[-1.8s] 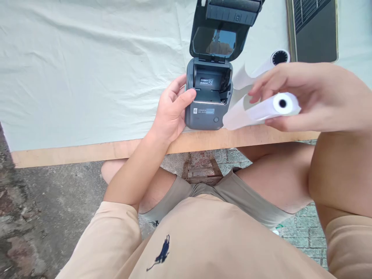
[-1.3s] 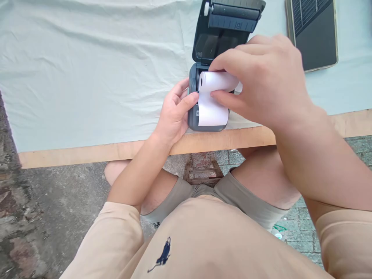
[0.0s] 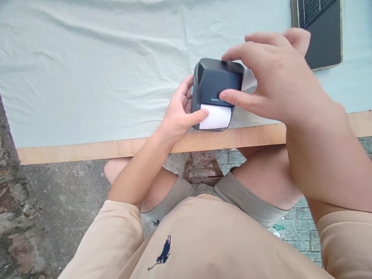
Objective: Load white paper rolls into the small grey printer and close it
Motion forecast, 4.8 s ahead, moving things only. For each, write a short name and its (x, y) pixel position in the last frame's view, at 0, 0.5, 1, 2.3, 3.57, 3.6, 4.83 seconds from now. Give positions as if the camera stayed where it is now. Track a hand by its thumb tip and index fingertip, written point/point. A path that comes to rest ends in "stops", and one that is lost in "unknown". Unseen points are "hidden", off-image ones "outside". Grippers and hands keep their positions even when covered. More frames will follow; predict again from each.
small grey printer: (215, 93) (214, 97) (213, 93) (209, 94) (213, 100) (213, 100) (217, 99)
white paper roll with small core: (216, 116) (213, 118) (211, 117) (232, 85) (255, 114) stops
white paper roll with wide black core: (250, 79) (250, 79) (250, 79) hidden (335, 28) (321, 62) (218, 97)
left hand: (212, 111)/(204, 77) (207, 88)/(205, 80) (190, 72)/(197, 75) (202, 85)/(203, 78) (201, 88)/(201, 84) (201, 88)/(201, 84) (213, 116)/(206, 82)
right hand: (216, 97)/(219, 67) (213, 101)/(216, 66) (215, 109)/(215, 65) (238, 100)/(234, 90) (343, 41)/(291, 24) (312, 71)/(280, 37) (222, 108)/(224, 98)

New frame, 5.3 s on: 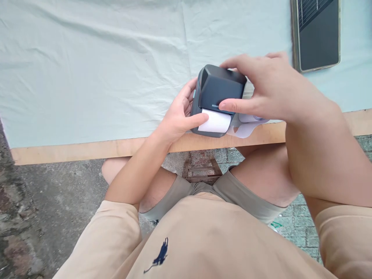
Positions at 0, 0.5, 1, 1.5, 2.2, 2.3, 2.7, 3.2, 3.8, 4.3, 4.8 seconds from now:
small grey printer: (217, 100) (215, 100) (215, 97) (213, 96) (213, 96) (213, 95) (212, 95) stops
white paper roll with small core: (250, 119) (250, 119) (250, 119) (250, 119) (250, 119) (250, 119) (250, 119) (286, 117) (222, 84) (223, 91) (220, 85)
white paper roll with wide black core: (215, 122) (213, 121) (211, 121) (215, 93) (320, 34) (287, 66) (288, 72) stops
left hand: (212, 118)/(207, 82) (195, 82)/(205, 83) (193, 81)/(199, 76) (197, 84)/(200, 78) (203, 88)/(199, 79) (202, 88)/(200, 78) (205, 87)/(203, 78) (205, 87)/(202, 77) (201, 86)/(199, 77) stops
right hand: (218, 101)/(216, 73) (219, 103)/(218, 68) (219, 113)/(214, 72) (218, 95)/(221, 86) (295, 66)/(289, 23) (272, 83)/(280, 59) (276, 106)/(287, 81) (282, 128)/(280, 108) (219, 92)/(216, 77) (219, 102)/(223, 82) (223, 93)/(220, 79)

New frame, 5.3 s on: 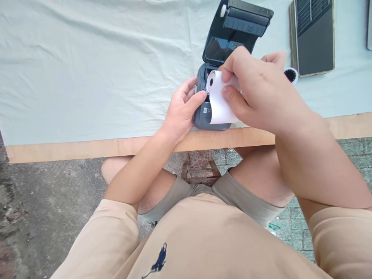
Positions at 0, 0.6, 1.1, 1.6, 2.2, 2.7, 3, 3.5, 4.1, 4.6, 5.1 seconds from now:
white paper roll with small core: (223, 84) (218, 89) (217, 115) (215, 118) (214, 120) (224, 84) (223, 91) (250, 73) (293, 46) stops
white paper roll with wide black core: (289, 76) (289, 76) (289, 76) (289, 76) (289, 76) (289, 76) (289, 76) (289, 76) (281, 84) hidden (226, 73)
left hand: (204, 88)/(203, 79) (210, 106)/(198, 69) (202, 121)/(194, 71) (198, 83)/(201, 72) (202, 85)/(199, 71) (196, 74)/(196, 67) (206, 82)/(201, 67) (200, 86)/(195, 71) (200, 86)/(197, 71) (203, 82)/(199, 70) (200, 84)/(199, 70)
right hand: (231, 91)/(218, 82) (223, 110)/(228, 117) (231, 48)/(223, 36) (210, 106)/(213, 79) (217, 115)/(216, 83) (224, 91)/(221, 83) (225, 95)/(224, 91) unknown

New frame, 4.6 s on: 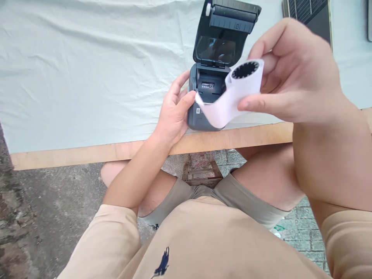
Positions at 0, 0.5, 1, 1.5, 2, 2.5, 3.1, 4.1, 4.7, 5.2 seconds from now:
white paper roll with small core: (285, 43) (285, 43) (285, 43) (285, 43) (285, 43) (285, 43) (285, 43) (285, 43) (282, 42) (255, 53)
white paper roll with wide black core: (242, 84) (216, 76) (210, 88) (212, 94) (211, 118) (210, 118) (210, 94) (261, 83) (260, 103) (260, 103)
left hand: (195, 85)/(193, 72) (193, 86)/(192, 72) (194, 87)/(193, 72) (208, 109)/(195, 70) (205, 106)/(198, 70) (185, 76)/(191, 70) (181, 80)/(187, 73) (191, 82)/(191, 77) (193, 83)/(194, 75) (194, 80)/(194, 76)
right hand: (229, 116)/(250, 77) (207, 88)/(217, 69) (204, 98)/(215, 97) (257, 32)/(249, 12) (205, 99)/(206, 72) (210, 107)/(205, 72) (234, 61)/(253, 74) (251, 102)/(244, 81) (267, 74)/(288, 31) (263, 59)/(261, 28)

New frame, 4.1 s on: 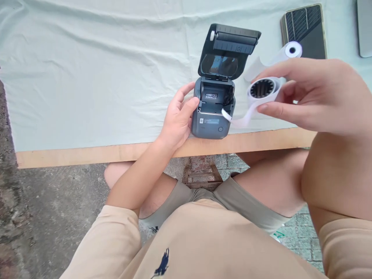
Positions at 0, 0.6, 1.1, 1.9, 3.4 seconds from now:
white paper roll with small core: (282, 57) (280, 57) (256, 65) hidden (220, 93)
white paper roll with wide black core: (262, 94) (261, 111) stops
left hand: (198, 90)/(196, 84) (198, 91)/(199, 83) (200, 89)/(199, 84) (199, 90)/(198, 84) (202, 97)/(200, 82)
right hand: (252, 111)/(246, 92) (267, 84)/(286, 47) (263, 70)/(262, 43) unknown

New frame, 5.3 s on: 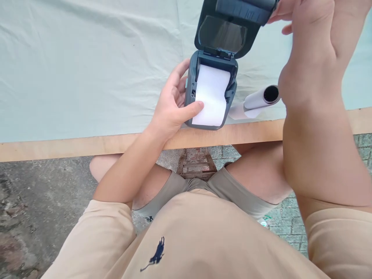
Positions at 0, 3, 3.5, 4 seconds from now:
small grey printer: (211, 89) hidden hidden (223, 191)
white paper roll with small core: (212, 85) hidden hidden (226, 207)
left hand: (202, 108)/(194, 58) (141, 195)/(139, 188) (136, 197)/(141, 185) (185, 165)/(207, 158)

